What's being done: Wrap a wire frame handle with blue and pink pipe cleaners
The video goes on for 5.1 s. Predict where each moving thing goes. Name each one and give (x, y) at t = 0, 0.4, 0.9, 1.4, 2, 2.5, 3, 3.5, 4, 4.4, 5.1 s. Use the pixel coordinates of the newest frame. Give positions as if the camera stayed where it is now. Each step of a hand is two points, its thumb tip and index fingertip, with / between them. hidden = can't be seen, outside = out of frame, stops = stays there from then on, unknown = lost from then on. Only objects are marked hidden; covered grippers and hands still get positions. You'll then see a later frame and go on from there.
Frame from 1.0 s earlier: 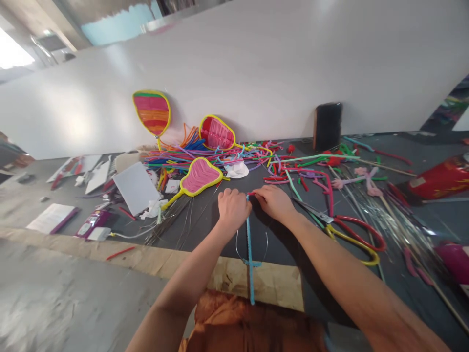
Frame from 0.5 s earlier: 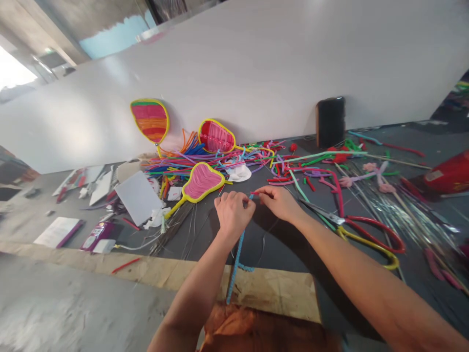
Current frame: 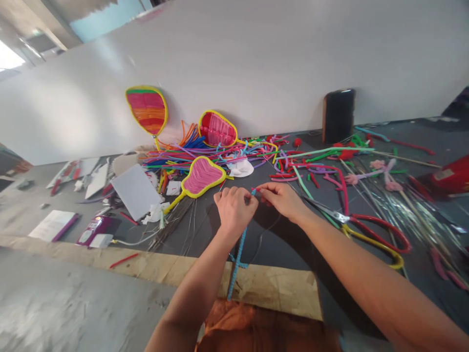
wire frame with blue pipe cleaner stem: (243, 241) (244, 242) (250, 244) (251, 249) (254, 249) (259, 250) (261, 254) (264, 253) (269, 250) (274, 249) (272, 247)
left hand: (249, 197)/(248, 199) (252, 198)/(251, 201) (256, 195)/(259, 196) (253, 197)/(252, 201) (252, 196)/(250, 198) (249, 197)/(251, 200) (249, 196)/(252, 201) (251, 198)/(255, 201) (249, 198)/(254, 197) stops
right hand: (260, 190)/(253, 191) (257, 191)/(256, 195) (261, 193)/(260, 197) (256, 196)/(255, 191) (250, 213)/(260, 224) (254, 212)/(260, 223) (255, 217)/(261, 226) (258, 216)/(263, 224) (258, 213)/(262, 219) stops

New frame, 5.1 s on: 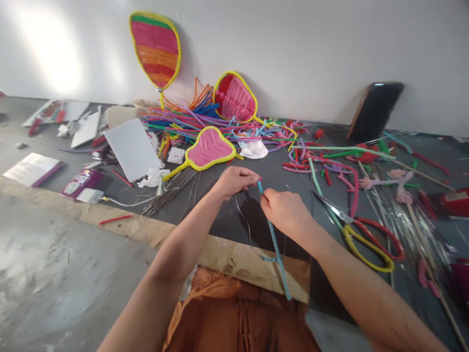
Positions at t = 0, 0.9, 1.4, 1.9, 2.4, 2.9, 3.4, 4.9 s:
wire frame with blue pipe cleaner stem: (273, 233) (269, 235) (267, 233) (267, 232) (266, 230) (266, 222) (270, 222) (262, 237)
mint green pipe cleaner: (318, 189) (318, 189) (316, 186) (335, 170) (430, 162) (330, 213) (362, 302) (345, 242)
left hand: (259, 177)/(261, 179) (257, 180)/(255, 183) (260, 182)/(255, 184) (261, 180)/(256, 184) (259, 177)/(256, 181) (255, 174)/(251, 178) (258, 177)/(253, 181) (263, 187)/(257, 190)
right hand: (265, 197)/(267, 201) (259, 196)/(264, 202) (309, 161)/(313, 169) (341, 133)/(339, 137) (462, 60)/(446, 43) (309, 215)/(316, 220) (286, 258)/(284, 246) (304, 220)/(290, 210)

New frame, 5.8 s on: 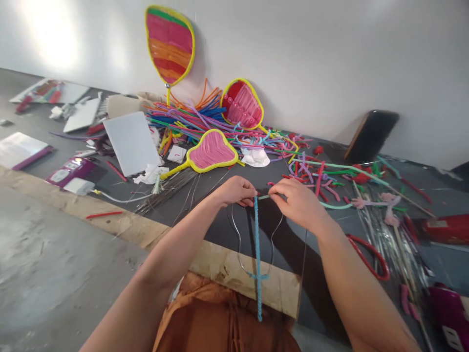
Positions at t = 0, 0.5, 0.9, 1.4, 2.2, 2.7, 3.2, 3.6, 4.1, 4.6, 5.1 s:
wire frame with blue pipe cleaner stem: (257, 246) (258, 249) (257, 246) (268, 224) (268, 230) (264, 239) (261, 259) (261, 261) (261, 259) (263, 253) (264, 257)
mint green pipe cleaner: (322, 205) (330, 234) (322, 197) (321, 209) stops
left hand: (260, 194)/(257, 198) (260, 195)/(257, 198) (261, 194)/(257, 197) (252, 176)/(247, 178) (258, 180)/(251, 184) (260, 188)/(253, 189) (271, 207)/(263, 209) (270, 208)/(263, 210) (271, 205)/(262, 206) (267, 197)/(258, 199) (268, 197)/(259, 198)
right hand: (273, 193)/(269, 197) (265, 198)/(266, 202) (304, 177)/(299, 169) (279, 214)/(274, 207) (280, 216)/(278, 225) (286, 209)/(278, 214) (285, 214)/(279, 215) (281, 216)/(273, 209) (291, 210)/(280, 207) (286, 214)/(284, 218) (289, 214)/(285, 217)

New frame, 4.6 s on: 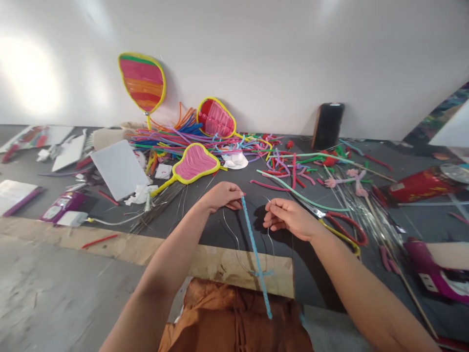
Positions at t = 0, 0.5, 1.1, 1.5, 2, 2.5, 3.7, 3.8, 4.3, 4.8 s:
left hand: (249, 194)/(243, 198) (249, 193)/(242, 196) (242, 194)/(240, 197) (241, 197)/(241, 199) (242, 199)/(241, 202) (244, 199)/(241, 198) (274, 304)/(276, 260) stops
right hand: (267, 205)/(268, 210) (268, 204)/(268, 208) (269, 225)/(255, 225) (273, 223)/(258, 227) (273, 226)/(262, 229) (270, 227)/(262, 230) (270, 229)/(268, 229) (270, 229)/(269, 229) (277, 229)/(264, 231) (276, 230)/(270, 236)

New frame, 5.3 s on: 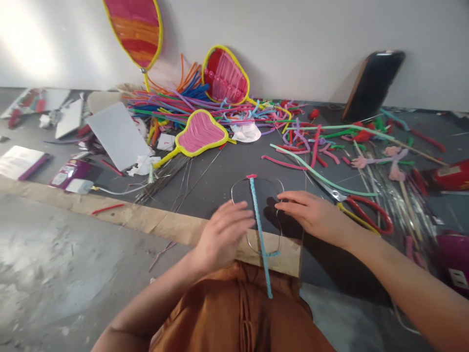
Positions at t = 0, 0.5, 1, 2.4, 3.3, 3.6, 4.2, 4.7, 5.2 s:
wire frame with blue pipe cleaner stem: (259, 227) (257, 223) (258, 219) (257, 216) (257, 221) stops
left hand: (245, 235)/(256, 225) (242, 215)/(244, 216) (242, 213)/(240, 212) (244, 211)/(240, 211) (225, 201)/(230, 196) (213, 193)/(219, 193) (226, 195)/(230, 195) (255, 180)/(261, 176) (267, 175)/(267, 180)
right hand: (291, 211)/(275, 210) (252, 243)/(246, 227) (253, 243)/(245, 227) (252, 243)/(245, 229) (253, 244)/(244, 229) (253, 245)/(245, 229) (244, 230)/(236, 215) (290, 185)/(286, 186) (279, 182)/(279, 188)

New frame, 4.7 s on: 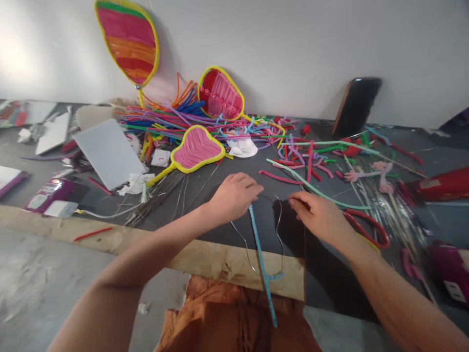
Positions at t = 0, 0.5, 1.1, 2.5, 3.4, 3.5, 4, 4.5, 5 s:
left hand: (256, 198)/(261, 193) (267, 191)/(266, 196) (267, 192)/(266, 197) (235, 206)/(229, 208) (230, 200)/(229, 207) (230, 200)/(229, 207) (240, 196)/(236, 201) (228, 194)/(228, 203) (233, 200)/(230, 206)
right hand: (290, 202)/(286, 203) (279, 199)/(279, 204) (280, 200)/(279, 206) (255, 215)/(246, 206) (257, 196)/(250, 199) stops

